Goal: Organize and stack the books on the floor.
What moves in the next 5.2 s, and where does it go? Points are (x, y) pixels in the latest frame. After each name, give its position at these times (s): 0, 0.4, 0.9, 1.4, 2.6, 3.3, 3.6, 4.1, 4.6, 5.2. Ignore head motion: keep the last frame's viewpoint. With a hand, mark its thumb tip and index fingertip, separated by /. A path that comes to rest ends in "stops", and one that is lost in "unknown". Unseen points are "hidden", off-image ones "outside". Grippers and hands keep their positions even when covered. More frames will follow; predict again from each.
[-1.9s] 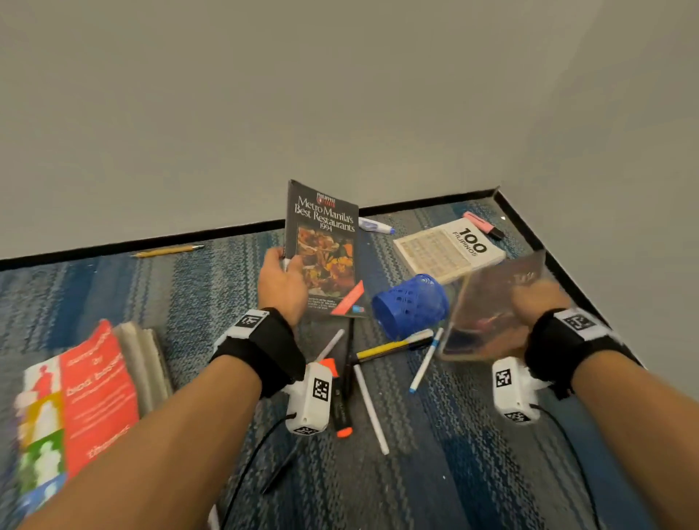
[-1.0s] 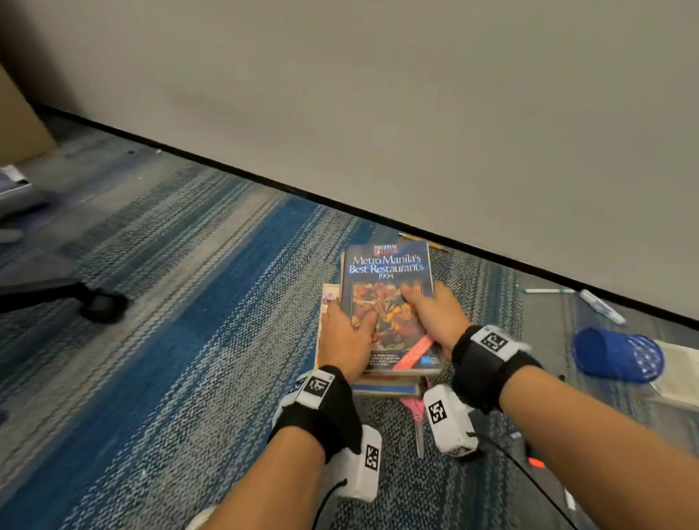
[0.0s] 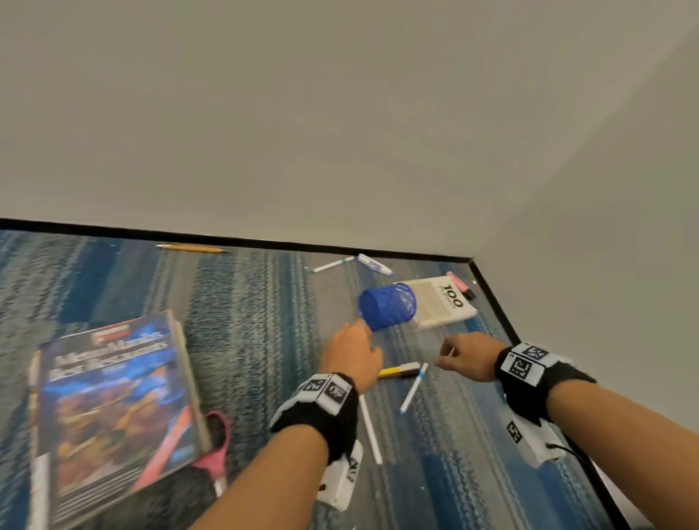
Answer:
pile of books with red cover: (188, 388) (188, 388) (188, 388) (188, 388) (188, 388) (121, 327) (171, 168) (207, 253) (220, 205) (481, 105)
white 100 Filipinos book: (437, 302) (439, 299) (435, 303) (451, 271) (127, 397) (139, 382) (161, 276) (192, 325) (237, 189) hidden
left hand: (373, 346)/(369, 336) (364, 334)/(363, 317) (372, 348)/(356, 328) (363, 328)/(346, 315) (87, 376)/(59, 403) (106, 388)/(94, 364) (122, 300)/(53, 250) (165, 339)/(123, 276) (170, 135)/(132, 68) unknown
right hand: (433, 359)/(446, 361) (454, 312)/(470, 314) (436, 317)/(460, 327) (469, 256)/(486, 257) (105, 371)/(140, 382) (126, 374)/(125, 360) (151, 300)/(177, 243) (196, 341)/(214, 292) (267, 182)/(274, 136) unknown

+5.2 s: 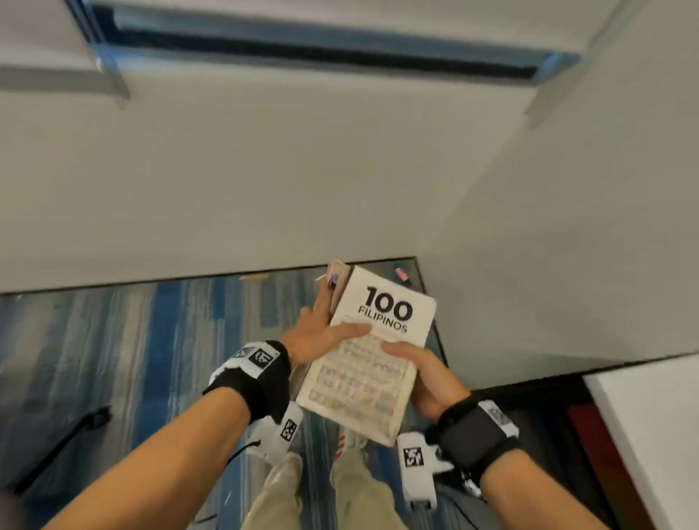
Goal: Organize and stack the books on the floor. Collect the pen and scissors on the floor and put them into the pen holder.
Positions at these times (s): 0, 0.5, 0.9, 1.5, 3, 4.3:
pile of books with red cover: (336, 279) (541, 358) (672, 460) (638, 437) (645, 428) hidden
white 100 Filipinos book: (368, 352) outside outside outside outside hidden
left hand: (373, 320)/(324, 271) (698, 499)/(622, 421) outside outside outside (315, 327)/(314, 332)
right hand: (381, 349)/(374, 327) outside/(667, 495) outside outside outside (374, 338)/(378, 340)

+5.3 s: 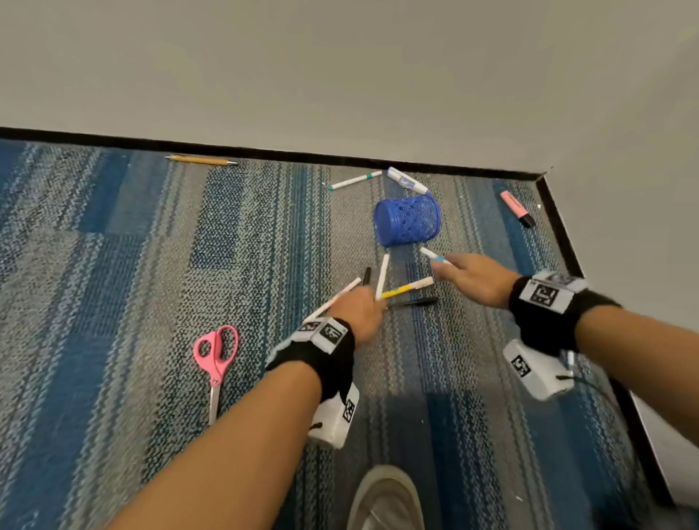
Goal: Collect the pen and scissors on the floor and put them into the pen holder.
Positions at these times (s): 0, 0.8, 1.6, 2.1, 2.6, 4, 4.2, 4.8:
blue mesh pen holder: (407, 220) (407, 220) (407, 220) (407, 220) (407, 220) (470, 283) (466, 307) (446, 292)
yellow pen with white cap: (407, 288) (407, 288) (445, 258) hidden hidden hidden hidden hidden
white pen with blue ends: (436, 257) (410, 266) (434, 251) hidden hidden hidden hidden hidden
pale pink-white pen: (334, 298) (334, 298) (403, 264) hidden hidden hidden hidden hidden
black marker pen: (367, 276) (367, 276) (369, 281) (370, 284) (411, 287) hidden hidden hidden
slim black pen: (413, 303) (413, 303) (419, 325) (425, 323) (454, 262) hidden hidden hidden
white pen with brown band: (563, 320) (563, 320) (563, 320) (563, 320) (563, 320) (588, 322) (588, 339) (560, 265)
slim white pen: (573, 347) (573, 347) (573, 347) (573, 347) (573, 347) (573, 347) (573, 347) (535, 287)
left hand: (381, 303)/(372, 313) (315, 311)/(306, 302) (389, 295)/(387, 295) (370, 315)/(357, 301) (395, 287)/(396, 283) (483, 316)/(461, 272) (477, 343)/(464, 294) (455, 329)/(444, 276)
right hand: (436, 266)/(445, 287) (399, 260)/(409, 286) (425, 255)/(428, 272) (426, 300)/(439, 310) (438, 276)/(449, 286) (586, 342)/(599, 337) (574, 361)/(593, 373) (548, 296)/(553, 297)

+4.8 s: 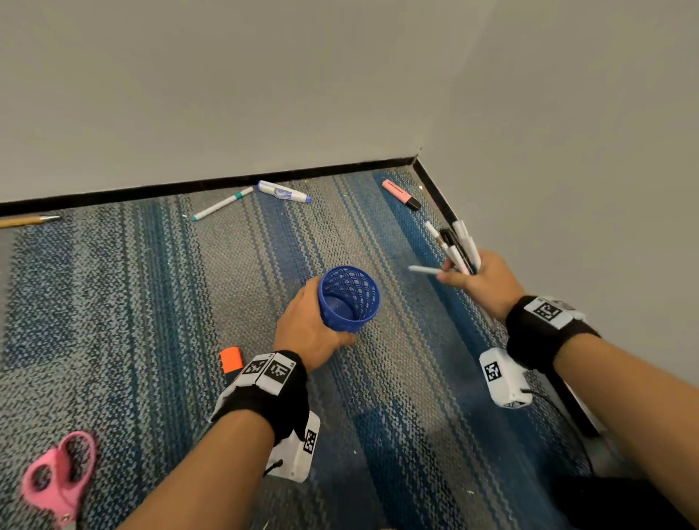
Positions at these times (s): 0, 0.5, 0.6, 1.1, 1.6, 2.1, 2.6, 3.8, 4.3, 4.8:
blue mesh pen holder: (347, 299) (309, 286) (302, 288) (295, 311) (260, 245) (275, 246) (230, 244) (102, 305) stops
pink highlighter: (401, 195) (401, 195) (401, 195) (401, 195) (401, 195) (378, 200) (266, 160) (82, 290) stops
orange mechanical pencil: (26, 221) (26, 221) (26, 221) (26, 221) (26, 221) (26, 221) (26, 221) (26, 221) (18, 256) (37, 284)
white pen with teal ends: (223, 203) (223, 203) (223, 203) (223, 203) (223, 203) (223, 203) (223, 203) (212, 216) (55, 226) (72, 299)
white pen with brown band: (441, 243) (290, 236) hidden hidden hidden hidden hidden hidden hidden hidden
left hand: (360, 340)/(336, 285) (318, 327)/(291, 274) (311, 321)/(282, 275) (319, 337)/(290, 294) (281, 272)/(244, 240) (289, 271)/(258, 239) (241, 261)/(229, 230) outside outside outside
right hand: (440, 277)/(445, 276) (335, 272)/(345, 268) (345, 283)/(340, 274) (292, 292)/(289, 279) (354, 212)/(369, 204) (381, 204)/(392, 194) (258, 149)/(267, 145) (226, 232)/(224, 221) (57, 229)/(23, 178) (209, 334)/(179, 329)

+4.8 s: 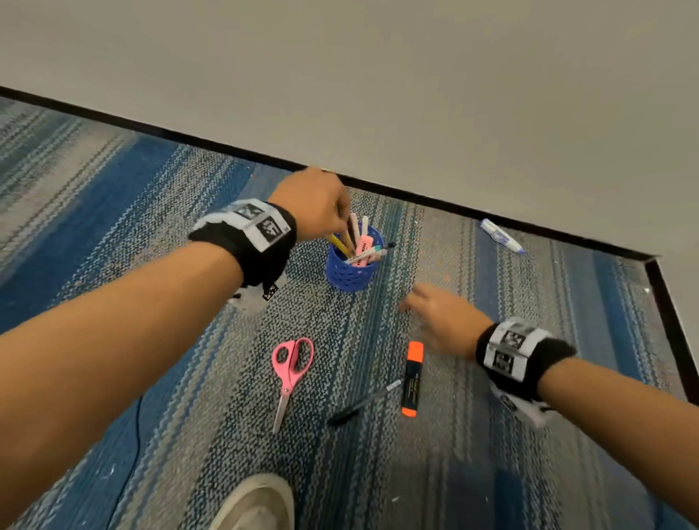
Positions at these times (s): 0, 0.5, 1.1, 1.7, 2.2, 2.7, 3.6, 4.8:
blue mesh pen holder: (353, 263) (353, 263) (376, 265) (297, 293) (280, 302) (281, 302) (427, 259) (481, 181)
pink scissors: (289, 377) (289, 377) (289, 377) (289, 377) (289, 377) (332, 367) (426, 251) (426, 251)
orange and black highlighter: (412, 378) (440, 323) (414, 232) (302, 312) stops
white and blue correction pen: (502, 236) (502, 236) (502, 236) (502, 236) (502, 236) (502, 236) (500, 234) (485, 196)
black capped ballpoint pen: (365, 402) (365, 402) (365, 402) (337, 397) (283, 296) hidden hidden hidden
left hand: (346, 225)/(342, 224) (362, 240)/(315, 212) (390, 280)/(379, 219) (314, 315)/(302, 255) (284, 338)/(275, 277) (292, 331)/(283, 273) (435, 283)/(422, 227) (540, 180)/(491, 140)
right hand: (423, 324)/(402, 308) (447, 337)/(433, 305) (424, 231)/(436, 216) (356, 408)/(347, 379) (292, 299)/(290, 288) (345, 368)/(325, 359) (513, 229)/(515, 220) (527, 116)/(533, 98)

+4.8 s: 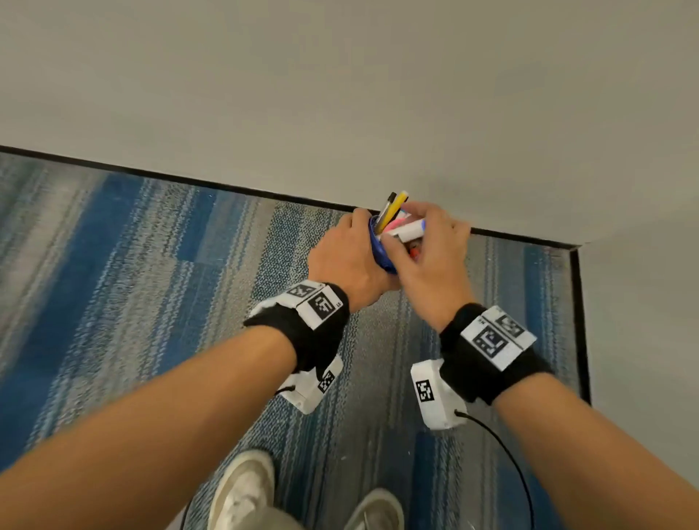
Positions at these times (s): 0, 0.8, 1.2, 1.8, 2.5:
white and blue correction pen: (407, 231) outside outside stops

